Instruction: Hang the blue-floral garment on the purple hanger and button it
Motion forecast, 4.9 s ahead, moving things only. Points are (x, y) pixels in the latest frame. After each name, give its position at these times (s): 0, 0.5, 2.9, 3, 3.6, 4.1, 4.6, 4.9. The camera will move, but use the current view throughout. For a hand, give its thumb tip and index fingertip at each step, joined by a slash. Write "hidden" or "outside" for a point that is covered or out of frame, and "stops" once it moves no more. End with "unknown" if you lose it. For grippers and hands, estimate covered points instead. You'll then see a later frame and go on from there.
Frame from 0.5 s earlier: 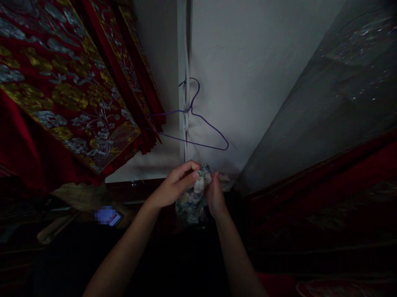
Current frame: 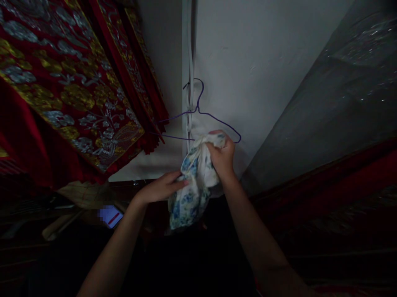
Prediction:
white blue-floral garment: (194, 181) (198, 176) (205, 158) (198, 162) (114, 212) (151, 212) (193, 173) (190, 165)
purple wire hanger: (197, 121) (197, 121) (222, 96) (210, 101) (127, 136) (154, 147) (186, 117) (186, 105)
left hand: (187, 180)/(189, 179) (174, 175)/(167, 175) (157, 125)/(158, 113) (159, 126)/(168, 119) (99, 160)/(130, 145) (136, 145)/(149, 142) (100, 119)/(109, 111) (157, 144)/(162, 132)
right hand: (206, 143)/(205, 140) (216, 144)/(218, 149) unknown

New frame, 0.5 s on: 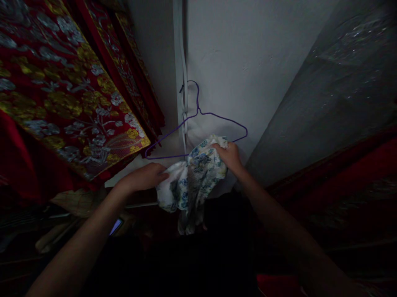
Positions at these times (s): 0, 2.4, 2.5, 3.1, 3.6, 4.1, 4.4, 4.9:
white blue-floral garment: (194, 177) (200, 159) (193, 164) (106, 222) (147, 218) (189, 175) (186, 167) (194, 169)
purple wire hanger: (198, 126) (212, 99) (202, 104) (120, 142) (149, 152) (179, 120) (178, 107) (190, 124)
left hand: (170, 177)/(164, 178) (151, 129)/(151, 116) (152, 130)/(162, 122) (88, 169)/(121, 151) (129, 150)/(142, 146) (90, 125)/(99, 115) (151, 148)/(156, 135) (191, 178)/(195, 168)

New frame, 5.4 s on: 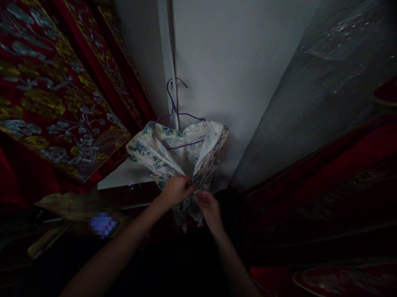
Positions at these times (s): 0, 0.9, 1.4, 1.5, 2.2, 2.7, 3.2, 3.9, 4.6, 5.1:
white blue-floral garment: (184, 169) (184, 171) (191, 166) (191, 166) (182, 168) (197, 176) (185, 196) (146, 222) (157, 220) (188, 186)
purple wire hanger: (177, 124) (177, 124) (177, 124) (177, 124) (177, 124) (177, 124) (177, 124) (171, 131) (168, 127) (168, 127)
left hand: (193, 186)/(191, 188) (168, 153)/(159, 148) (162, 138)/(151, 133) (165, 139)/(156, 134) (169, 153)/(161, 141) (174, 149)/(157, 131) (147, 144)/(144, 138) (142, 180)/(143, 173) (130, 181)/(129, 175) (181, 194)/(185, 193)
right hand: (201, 194)/(203, 191) (186, 194)/(189, 198) (190, 201)/(192, 201) (189, 192)/(189, 189) (187, 119)/(186, 125) (263, 170)/(260, 173) (207, 180)/(207, 181) (147, 177)/(143, 197) (148, 208)/(141, 207) (189, 141)/(189, 136)

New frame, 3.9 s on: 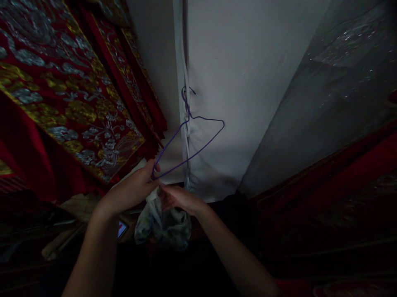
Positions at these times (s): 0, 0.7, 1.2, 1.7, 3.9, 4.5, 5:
white blue-floral garment: (163, 223) (177, 219) (203, 188) (196, 186) (190, 174) (186, 200) (133, 234)
purple wire hanger: (189, 134) (186, 131) (186, 131) (186, 131) (186, 125) (153, 156) (165, 163)
left hand: (159, 181)/(159, 175) (148, 182)/(146, 177) (196, 196)/(198, 196) unknown
right hand: (162, 179)/(158, 198) (167, 207)/(162, 206) (203, 145)/(203, 140) (212, 148)/(217, 154) (249, 128)/(224, 137) (199, 188)/(192, 184) (191, 181)/(191, 152)

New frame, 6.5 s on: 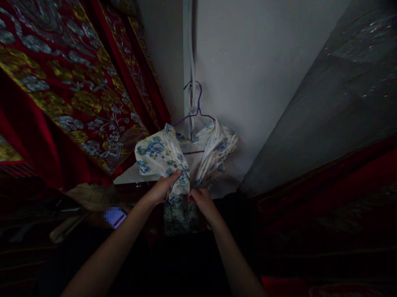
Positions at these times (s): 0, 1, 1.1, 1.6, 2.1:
white blue-floral garment: (185, 172) (197, 170) (196, 169) (190, 172) (198, 163)
left hand: (181, 170)/(182, 171) (196, 197)/(200, 198) (195, 195)/(198, 199) (198, 195)/(197, 201) (207, 206)/(207, 209)
right hand: (190, 190)/(189, 199) (197, 191)/(201, 198) (195, 194)/(200, 196) (203, 191)/(202, 194) (216, 131)/(215, 132)

